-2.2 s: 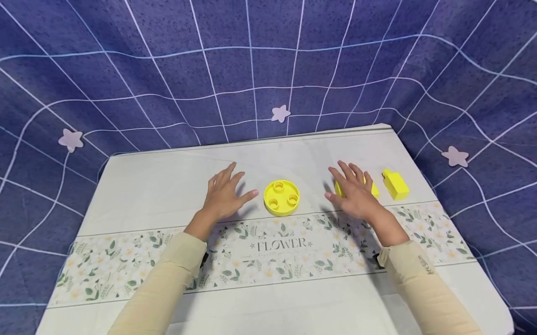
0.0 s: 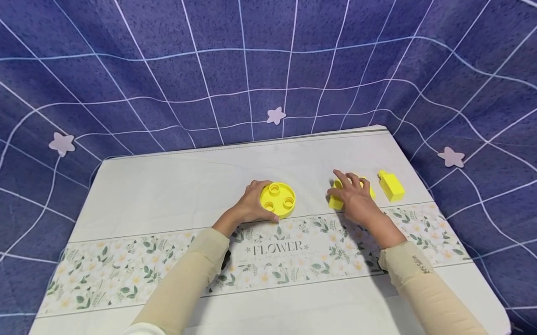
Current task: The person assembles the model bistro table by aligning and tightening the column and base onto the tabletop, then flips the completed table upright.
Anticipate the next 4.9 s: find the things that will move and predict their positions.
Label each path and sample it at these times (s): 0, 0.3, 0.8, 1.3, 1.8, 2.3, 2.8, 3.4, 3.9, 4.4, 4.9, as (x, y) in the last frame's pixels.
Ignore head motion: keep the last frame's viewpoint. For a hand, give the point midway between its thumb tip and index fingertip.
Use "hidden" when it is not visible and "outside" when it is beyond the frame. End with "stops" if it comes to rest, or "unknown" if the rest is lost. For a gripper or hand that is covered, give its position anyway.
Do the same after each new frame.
yellow square table leg: (337, 195) (333, 199) (319, 187) (301, 186) (291, 191) (285, 190) (285, 190) (290, 190) (294, 196) (287, 199) (285, 195)
right hand: (333, 199) (328, 199) (312, 188) (298, 184) (286, 189) (280, 193) (274, 189) (284, 185) (284, 191) (278, 198) (277, 195)

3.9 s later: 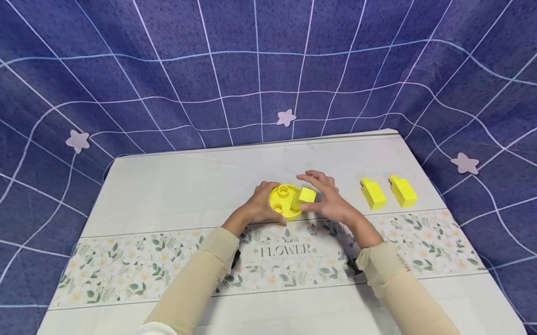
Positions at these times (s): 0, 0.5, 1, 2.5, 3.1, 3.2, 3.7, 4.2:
right hand: (293, 193) (286, 200) (286, 197) (296, 193) (296, 198) (296, 197) (306, 189) (337, 185)

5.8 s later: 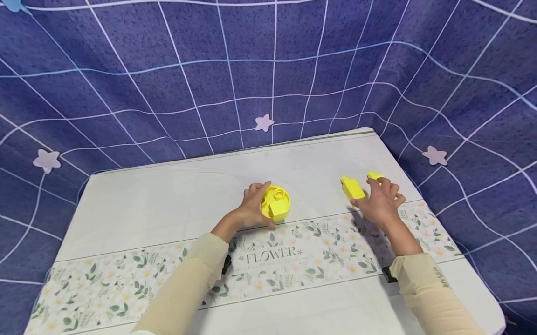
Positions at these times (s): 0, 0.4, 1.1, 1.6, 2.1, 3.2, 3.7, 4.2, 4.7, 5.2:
yellow square table leg: (353, 190) (353, 190) (352, 189) (350, 187) (336, 182) (293, 190) (287, 193) (284, 192) (280, 198) (279, 195)
right hand: (355, 190) (354, 198) (353, 199) (349, 188) (333, 181) (289, 188) (282, 191) (280, 187) (276, 195) (275, 190)

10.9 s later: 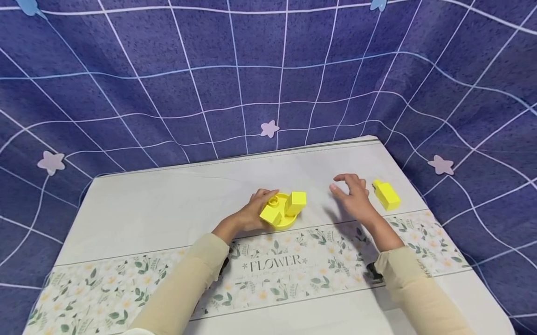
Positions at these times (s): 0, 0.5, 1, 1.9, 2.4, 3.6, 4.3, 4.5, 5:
yellow square table leg: (271, 215) (270, 215) (270, 211) (266, 207) (266, 205) (274, 200) stops
yellow square table leg: (296, 203) (296, 203) (297, 204) (294, 210) (291, 218) stops
yellow square table leg: (387, 195) (387, 195) (387, 195) (388, 193) (384, 195) (355, 185) (325, 192) (320, 195) (314, 195)
right hand: (327, 182) (353, 181) (374, 182) (385, 199) (381, 198) (346, 183) (315, 190) (311, 191) (305, 192)

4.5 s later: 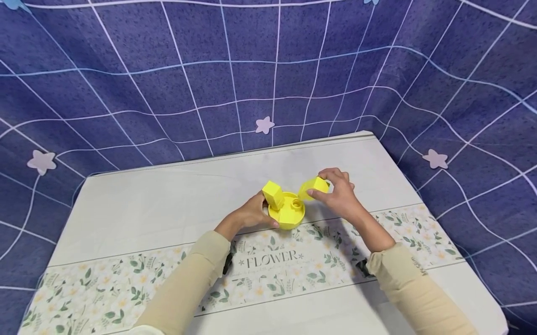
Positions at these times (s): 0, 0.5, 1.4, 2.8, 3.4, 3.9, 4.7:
yellow square table leg: (314, 189) (308, 190) (299, 195) (292, 196) (289, 192) (299, 192) (302, 197)
right hand: (307, 187) (301, 188) (291, 195) (289, 193) (285, 187) (297, 187) (298, 195)

